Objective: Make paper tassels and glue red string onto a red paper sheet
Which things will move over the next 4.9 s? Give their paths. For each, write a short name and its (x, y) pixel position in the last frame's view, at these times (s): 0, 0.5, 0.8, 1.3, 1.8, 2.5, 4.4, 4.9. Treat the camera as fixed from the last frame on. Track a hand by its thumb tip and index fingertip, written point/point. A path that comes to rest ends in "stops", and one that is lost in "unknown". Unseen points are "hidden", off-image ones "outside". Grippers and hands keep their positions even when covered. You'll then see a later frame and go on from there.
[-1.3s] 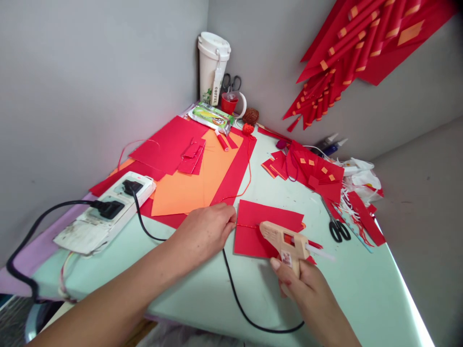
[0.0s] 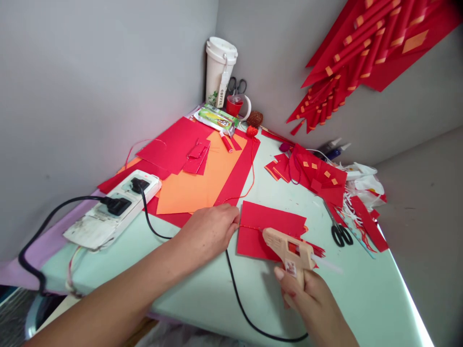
beige hot glue gun: (290, 252) (289, 252) (288, 252) (288, 254) (289, 253) (288, 254) hidden (285, 262)
right hand: (275, 267)/(275, 282) (273, 267)/(274, 284) (273, 267)/(278, 286) (273, 269)/(277, 282) (273, 267)/(272, 272) (274, 269)/(279, 285) unknown

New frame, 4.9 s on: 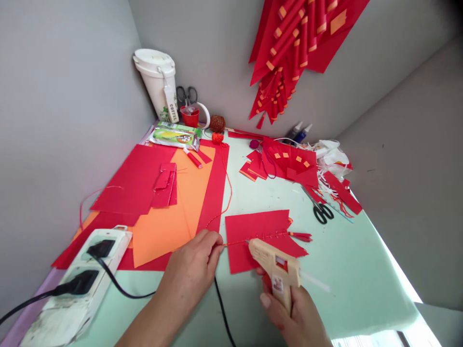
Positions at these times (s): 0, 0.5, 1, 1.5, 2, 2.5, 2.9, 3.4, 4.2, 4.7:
beige hot glue gun: (277, 267) (270, 259) (269, 260) (270, 261) (269, 264) (270, 266) (269, 268) (269, 263) (262, 260) (260, 262)
right hand: (260, 292)/(260, 283) (256, 275)/(254, 288) (256, 276)/(259, 294) (256, 277)/(258, 294) (254, 280)/(254, 286) (255, 282)/(258, 273) (254, 286)/(254, 294) (255, 282)/(256, 293) (247, 280)/(252, 303) (246, 284)/(253, 309)

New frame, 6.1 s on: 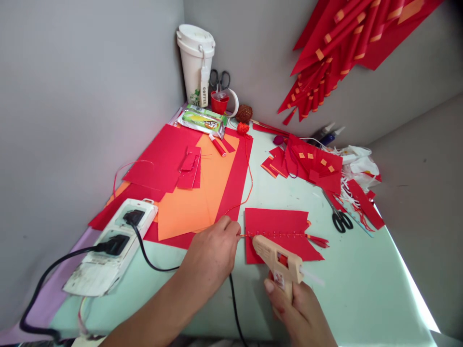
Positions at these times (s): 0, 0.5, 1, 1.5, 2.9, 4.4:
beige hot glue gun: (279, 262) (278, 265) (283, 267) (280, 263) (307, 298) (214, 173)
notched red paper sheet: (278, 233) (278, 233) (278, 233) (278, 233) (278, 233) (290, 247)
left hand: (236, 234)/(235, 242) (236, 235)/(235, 243) (235, 235)/(234, 242) (236, 235)/(236, 243) (236, 232)/(238, 229) (219, 206)/(205, 205)
right hand: (264, 280)/(262, 293) (265, 282)/(259, 286) (269, 281)/(265, 284) (264, 278)/(259, 272) (316, 314)/(275, 305) (311, 254)/(299, 249)

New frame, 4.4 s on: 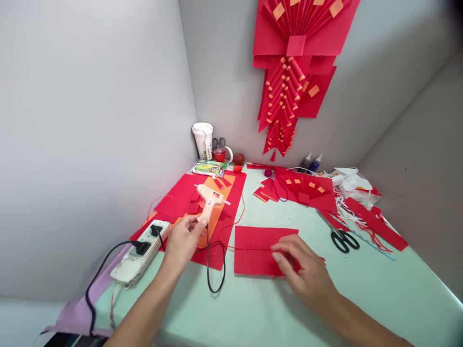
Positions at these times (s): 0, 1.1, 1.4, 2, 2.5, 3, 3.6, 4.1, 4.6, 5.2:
notched red paper sheet: (264, 251) (281, 242) stops
red paper tassel: (312, 258) (312, 258) (312, 258) (312, 258) (320, 260) (325, 259) (323, 256) (319, 252) (326, 243) (324, 245)
left hand: (209, 218)/(203, 222) (202, 219)/(195, 217) (221, 230)/(220, 230) (233, 274)/(231, 273) (241, 269)/(242, 266) (248, 261)/(247, 255) (253, 261)/(245, 255) (253, 260)/(246, 256) stops
right hand: (279, 254)/(272, 253) (312, 232)/(310, 230) (310, 232)/(308, 234) (308, 244)/(305, 246) (312, 243)/(311, 249) (318, 237)/(317, 245) (325, 255)/(319, 250) (322, 252)/(321, 251) (329, 246)/(323, 247) (331, 249)/(321, 248)

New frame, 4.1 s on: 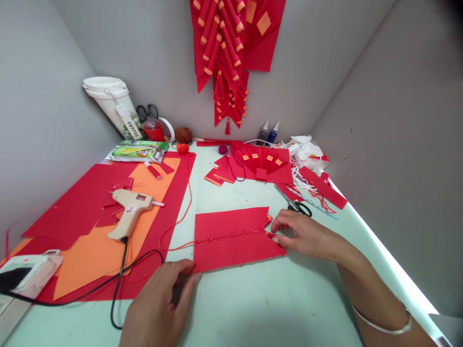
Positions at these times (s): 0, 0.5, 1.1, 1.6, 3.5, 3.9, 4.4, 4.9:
red paper tassel: (276, 238) (282, 226) stops
left hand: (197, 276)/(191, 270) (198, 276)/(191, 269) (195, 278)/(192, 274) (178, 279)/(180, 271) unknown
right hand: (278, 238)/(277, 238) (285, 230)/(279, 233) (287, 231)/(278, 232) (285, 233)/(278, 233) (284, 232)/(278, 234) (285, 232)/(279, 224) (276, 247)/(267, 203) (285, 231)/(278, 222)

